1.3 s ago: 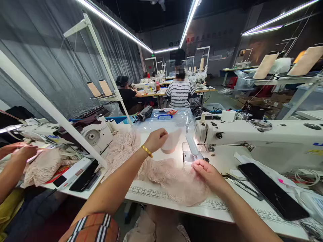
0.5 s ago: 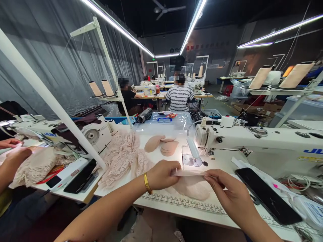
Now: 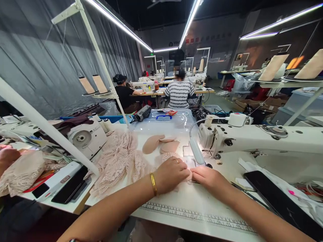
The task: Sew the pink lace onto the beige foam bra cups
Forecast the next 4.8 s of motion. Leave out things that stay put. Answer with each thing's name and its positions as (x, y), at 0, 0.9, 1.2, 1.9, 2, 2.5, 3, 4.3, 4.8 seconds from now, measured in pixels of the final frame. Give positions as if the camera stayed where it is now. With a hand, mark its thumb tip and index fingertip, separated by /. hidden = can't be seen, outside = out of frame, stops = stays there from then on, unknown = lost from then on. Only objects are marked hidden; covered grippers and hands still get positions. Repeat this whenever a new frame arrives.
beige foam bra cup: (188, 172) (193, 173) (195, 172) (194, 172) (194, 173) (187, 158) (191, 186) (206, 205) (204, 197)
pink lace piece: (169, 161) (172, 164) (171, 163) (174, 155) (174, 154) (171, 152) (178, 175) (194, 193) (192, 186)
left hand: (182, 175)/(183, 177) (195, 174)/(190, 176) (194, 173)/(190, 174) unknown
right hand: (197, 176)/(192, 180) (206, 173)/(201, 176) (207, 173)/(199, 173) (207, 172)/(204, 177) (207, 172)/(205, 177) (204, 171)/(200, 174) (200, 200)/(198, 188) (214, 205)/(216, 182) (213, 210)/(215, 183)

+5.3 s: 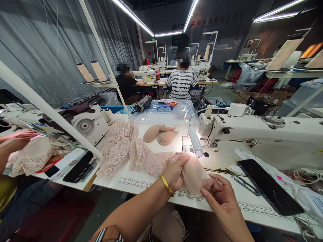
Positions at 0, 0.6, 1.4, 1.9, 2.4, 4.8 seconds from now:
beige foam bra cup: (194, 175) (189, 172) (194, 176) (196, 177) (202, 193) (196, 164)
pink lace piece: (186, 166) (181, 163) (185, 166) (186, 169) (202, 202) (197, 172)
left hand: (192, 154)/(190, 154) (185, 152)/(182, 152) (190, 156)/(188, 155) (191, 160)/(191, 157) (198, 217)/(199, 207) (184, 162)/(188, 162)
right hand: (205, 188)/(207, 175) (221, 190)/(221, 195) (200, 214)/(200, 225) (210, 189)/(210, 172) (208, 179)/(200, 178) (207, 161)/(201, 166)

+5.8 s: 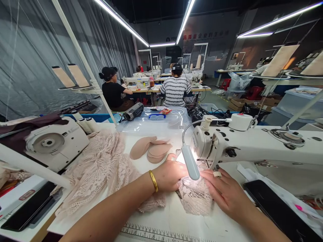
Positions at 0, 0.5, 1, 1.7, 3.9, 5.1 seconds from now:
beige foam bra cup: (195, 185) (193, 178) (194, 178) (195, 180) (190, 173) (179, 156)
pink lace piece: (195, 192) (194, 179) (195, 180) (195, 182) (189, 173) (172, 157)
left hand: (179, 181)/(184, 181) (191, 197)/(187, 179) (183, 204)/(187, 185) (177, 179)/(185, 182) unknown
right hand: (209, 184)/(199, 175) (208, 180)/(203, 184) unknown

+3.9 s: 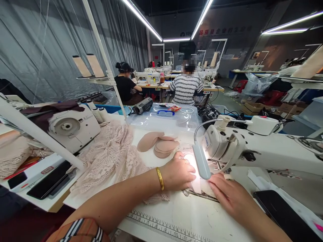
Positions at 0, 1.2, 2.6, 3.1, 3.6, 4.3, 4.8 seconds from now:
beige foam bra cup: (196, 171) (187, 154) (188, 161) stops
pink lace piece: (196, 171) (182, 152) (179, 157) stops
pink lace piece: (157, 196) (157, 196) (124, 197) (145, 220) outside outside outside
right hand: (212, 185)/(205, 183) (208, 184)/(201, 179) (146, 194)/(148, 193) (181, 214)/(172, 182) outside (205, 223)/(192, 203) (199, 211)/(197, 214)

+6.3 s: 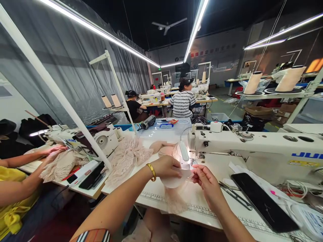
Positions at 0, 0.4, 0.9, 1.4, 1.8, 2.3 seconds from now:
left hand: (180, 177)/(177, 176) (178, 177)/(177, 176) (177, 181)/(176, 179) (176, 187)/(174, 183) (179, 183)/(179, 180) (185, 188)/(190, 172)
right hand: (197, 168)/(193, 167) (187, 172)/(188, 166) (187, 172)/(187, 168) (194, 175)/(196, 174) (199, 171)/(195, 173) (182, 180)/(180, 174)

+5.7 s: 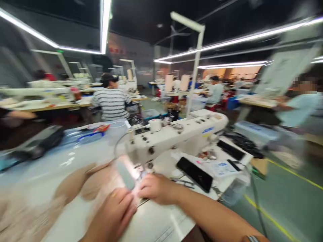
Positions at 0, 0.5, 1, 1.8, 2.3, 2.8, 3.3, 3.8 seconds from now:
pink lace piece: (103, 202) (110, 205) (109, 205) (112, 195) (111, 194) (105, 198) outside outside
beige foam bra cup: (129, 198) (132, 201) (132, 201) (138, 196) (140, 197) (129, 187) outside outside
left hand: (134, 204)/(135, 202) (137, 213)/(135, 210) (138, 212)/(135, 211) (140, 198)/(139, 197) unknown
right hand: (142, 195)/(141, 199) (149, 200)/(142, 211) (150, 201)/(144, 210) (151, 189)/(149, 196) (151, 188)/(149, 194) (148, 192)/(144, 194) (119, 239)/(125, 205) outside/(142, 215)

